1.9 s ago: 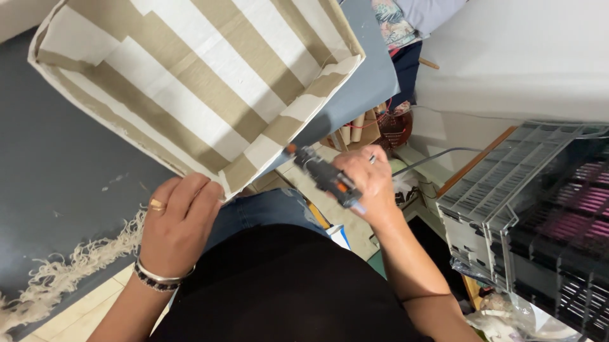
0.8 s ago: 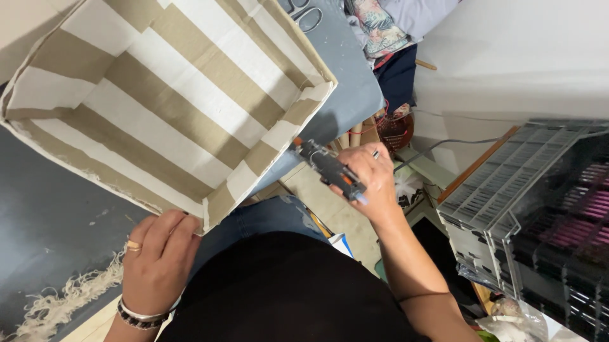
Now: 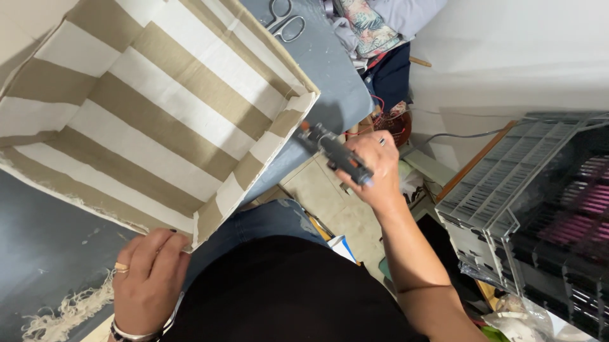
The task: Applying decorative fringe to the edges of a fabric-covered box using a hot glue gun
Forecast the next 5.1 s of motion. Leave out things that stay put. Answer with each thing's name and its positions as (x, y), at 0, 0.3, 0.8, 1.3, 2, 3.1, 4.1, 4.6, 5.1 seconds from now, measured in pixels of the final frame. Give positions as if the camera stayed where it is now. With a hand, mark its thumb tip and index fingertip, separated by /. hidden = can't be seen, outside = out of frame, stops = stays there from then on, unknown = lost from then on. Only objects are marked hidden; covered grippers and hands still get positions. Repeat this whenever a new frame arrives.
beige and white striped fabric box: (155, 116) (155, 116) (152, 116) (154, 114) (169, 134) (160, 153) stops
black and orange hot glue gun: (336, 152) (343, 139) (347, 129) (349, 125) (318, 122) (305, 120) stops
cream fringe trim: (76, 310) (76, 310) (76, 310) (76, 310) (76, 310) (48, 334) outside outside outside
left hand: (177, 242)/(185, 240) (177, 243)/(183, 240) (176, 242)/(181, 241) (179, 240)/(182, 241) (126, 245)/(122, 247) (122, 310)/(117, 287) (102, 322)/(107, 303) (107, 325)/(108, 309) outside
right hand: (331, 165)/(344, 157) (339, 148)/(350, 143) (349, 140)/(358, 135) (348, 138)/(354, 133) (324, 130)/(314, 81) (164, 290)/(160, 284) (172, 281)/(160, 277) (174, 302)/(167, 293) (207, 330)/(201, 325)

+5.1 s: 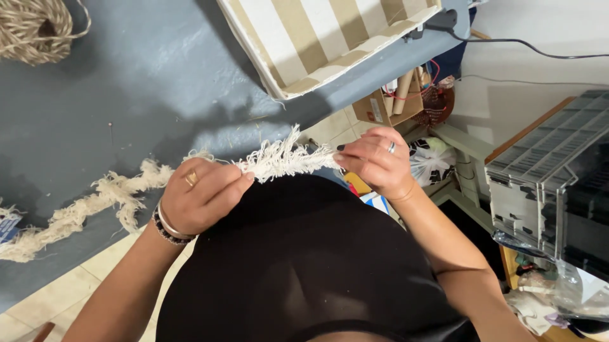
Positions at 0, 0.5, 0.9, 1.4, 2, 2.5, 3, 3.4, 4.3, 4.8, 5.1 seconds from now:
cream fringe trim: (155, 176) (219, 166) (262, 137) (258, 131) (253, 130) (244, 134) (227, 144) (223, 161) (197, 158) (188, 164) (188, 162)
left hand: (242, 184)/(255, 179) (345, 140)/(347, 132) (387, 76)/(386, 71) (380, 55)/(381, 56) (372, 52)/(371, 54) (360, 64)/(360, 63) (336, 90)/(340, 79) (337, 114)/(336, 114) (297, 102)/(287, 107) (284, 104)/(278, 107) (283, 105)/(278, 107)
right hand: (344, 164)/(337, 161) (408, 113)/(413, 105) (449, 37)/(451, 29) (449, 9)/(451, 1) (446, 8)/(449, 4) (440, 10)/(445, 5) stops

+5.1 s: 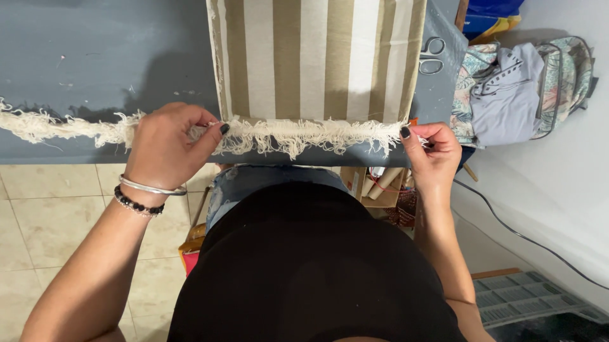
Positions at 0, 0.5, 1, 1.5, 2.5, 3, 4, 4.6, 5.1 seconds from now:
cream fringe trim: (124, 131) (124, 129) (128, 113) (209, 132) (225, 132) (231, 134) (221, 139) (215, 137) (211, 129)
left hand: (220, 130)/(214, 129) (223, 127)/(217, 125) (224, 126)/(217, 114) (194, 141)/(206, 123) (384, 128)/(380, 124) (380, 124)/(376, 127) (378, 139)/(383, 114) (356, 131)/(351, 127) (358, 123)/(348, 123)
right hand: (405, 129)/(414, 129) (405, 130)/(414, 130) (404, 130)/(413, 129) (406, 133)/(412, 133) (402, 129)/(410, 128) (391, 136)/(393, 127) (388, 142)/(396, 128) (383, 144)/(386, 135) (360, 128)/(364, 124)

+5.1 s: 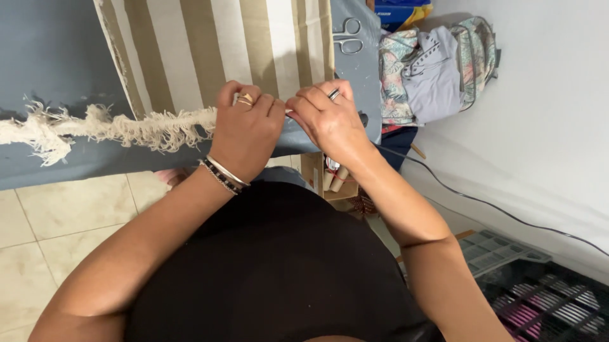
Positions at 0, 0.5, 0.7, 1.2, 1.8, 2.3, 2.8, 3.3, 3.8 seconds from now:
cream fringe trim: (124, 129) (123, 129) (123, 135) (119, 131) (110, 133) (107, 133) (109, 131) stops
left hand: (285, 106)/(277, 108) (268, 141)/(266, 78) (260, 136)/(252, 110) (258, 111)/(251, 112) (237, 121)/(233, 116) (238, 126)/(232, 114) (255, 130)/(234, 115) (218, 109)/(223, 114) (222, 129)/(211, 107)
right hand: (286, 109)/(290, 105) (310, 131)/(312, 87) (291, 127)/(286, 120) (264, 116)/(266, 111) (252, 128)/(249, 117) (264, 165)/(270, 154) (278, 179)/(279, 174) (241, 120)/(239, 112) (252, 129)/(249, 104)

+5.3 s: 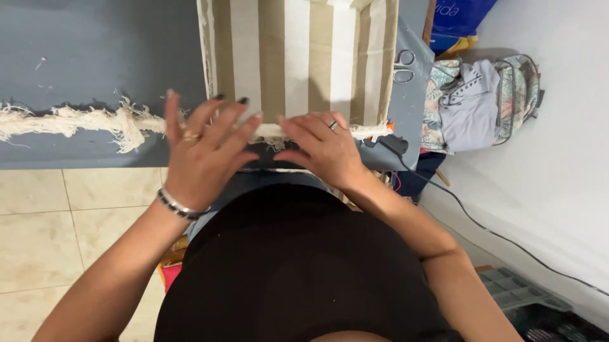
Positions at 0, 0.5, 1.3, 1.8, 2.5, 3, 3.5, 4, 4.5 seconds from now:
beige and white striped fabric box: (299, 55) (294, 56) (282, 51) (280, 51) (269, 46) (279, 39) (296, 52) (298, 78) (311, 78)
cream fringe trim: (157, 123) (127, 121) (115, 117) (113, 117) (106, 113) (107, 111) (142, 126) (128, 148) (159, 181)
left hand: (260, 151)/(253, 121) (216, 135)/(207, 115) (203, 127)/(201, 127) (204, 125)/(201, 126) (202, 120)/(197, 124) (204, 124)/(201, 116) (254, 139)/(248, 135) (239, 147)/(241, 127) (260, 153)/(267, 132)
right hand: (275, 151)/(282, 122) (250, 137)/(248, 129) (236, 141)/(235, 124) (218, 131)/(225, 126) (204, 129)/(208, 123) (214, 149)/(222, 108) (259, 145)/(264, 136) (290, 162)/(288, 142) (387, 163)/(386, 155)

